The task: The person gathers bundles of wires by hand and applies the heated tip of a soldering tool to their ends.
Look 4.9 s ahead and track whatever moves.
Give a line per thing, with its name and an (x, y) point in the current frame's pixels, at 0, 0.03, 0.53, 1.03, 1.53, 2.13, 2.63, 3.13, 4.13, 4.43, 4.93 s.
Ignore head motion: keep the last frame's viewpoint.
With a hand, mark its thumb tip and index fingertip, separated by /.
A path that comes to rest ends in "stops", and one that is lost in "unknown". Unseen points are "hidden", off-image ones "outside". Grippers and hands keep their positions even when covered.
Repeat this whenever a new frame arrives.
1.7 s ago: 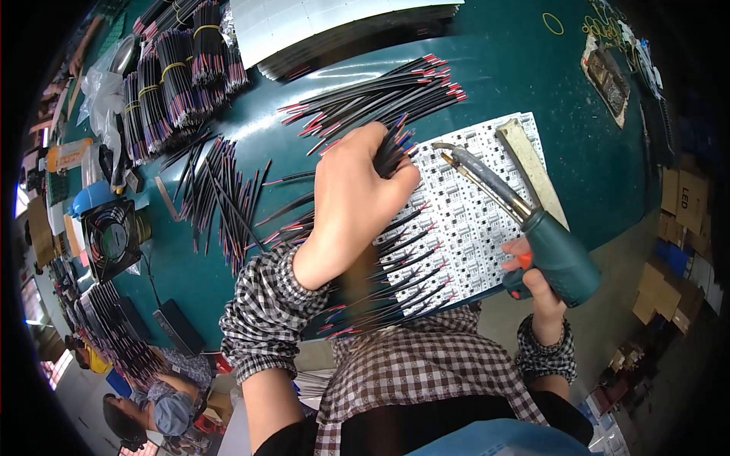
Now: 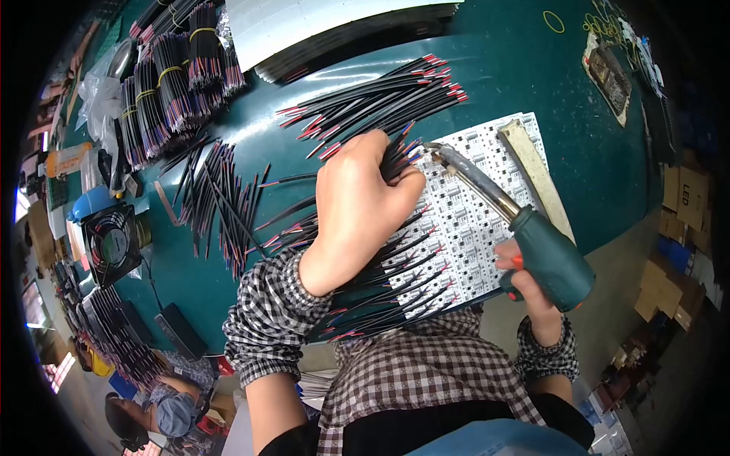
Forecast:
left hand: (401, 171)/(378, 170) (401, 171)/(378, 171) (400, 163)/(376, 167) (400, 164)/(377, 169) (399, 165)/(377, 167) (393, 160)/(382, 147) (396, 163)/(384, 151) (399, 164)/(385, 156) (399, 182)/(383, 186) stops
right hand: (500, 270)/(513, 233) (499, 271)/(515, 233) (509, 271)/(505, 256) (503, 269)/(510, 237) (526, 271)/(513, 235) (521, 275)/(507, 249) (502, 276)/(505, 259) (493, 281)/(509, 242) (558, 290)/(545, 238) (548, 292)/(535, 239) (527, 295)/(511, 269)

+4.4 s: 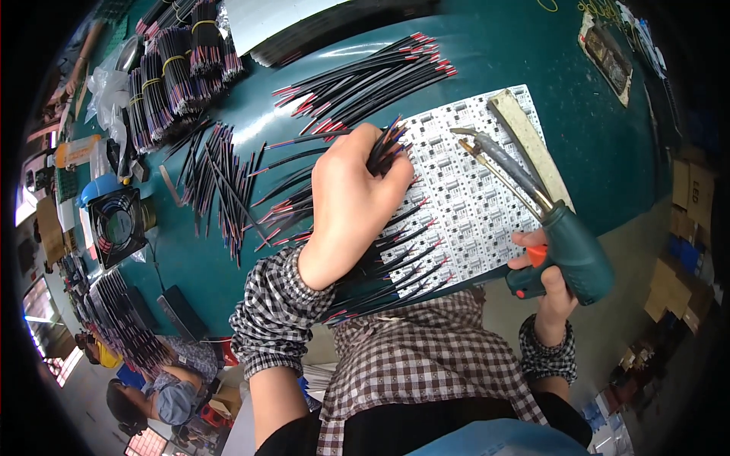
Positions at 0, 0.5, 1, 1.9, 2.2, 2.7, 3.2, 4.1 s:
right hand: (552, 271)/(538, 218) (530, 273)/(513, 249) (499, 275)/(518, 228) (513, 269)/(509, 250) (494, 274)/(513, 228) (494, 277)/(517, 228) (494, 275)/(515, 236) (494, 275)/(512, 239)

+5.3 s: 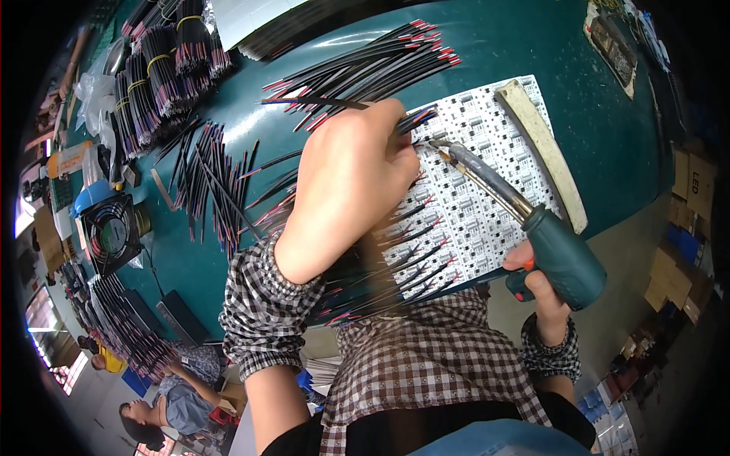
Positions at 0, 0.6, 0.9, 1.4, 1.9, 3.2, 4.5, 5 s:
left hand: (404, 148)/(390, 140) (400, 149)/(394, 143) (401, 149)/(393, 141) (404, 147)/(393, 139) (354, 185)/(350, 161) (386, 187)/(378, 173) (406, 181)/(390, 178) (410, 173)/(397, 173)
right hand: (531, 273)/(519, 250) (508, 273)/(515, 246) (498, 279)/(517, 235) (539, 276)/(520, 248) (577, 272)/(557, 229) (567, 278)/(555, 221) (545, 287)/(526, 251) (551, 287)/(534, 242)

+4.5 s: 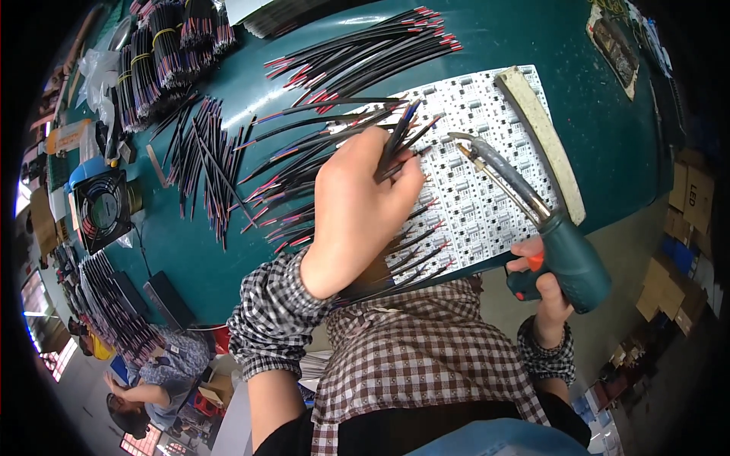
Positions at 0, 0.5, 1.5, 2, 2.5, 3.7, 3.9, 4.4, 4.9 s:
left hand: (404, 162)/(388, 159) (408, 155)/(396, 155) (457, 229)/(442, 224) (464, 232)/(452, 228) (461, 232)/(453, 232) (411, 157)/(397, 159) (412, 158)/(395, 159) stops
right hand: (546, 278)/(524, 243) (552, 277)/(533, 234) (482, 216)/(504, 175) (485, 219)/(512, 155) (482, 218)/(506, 181) (551, 288)/(527, 247) (539, 289)/(520, 250) (502, 287)/(529, 224) (497, 285)/(525, 224)

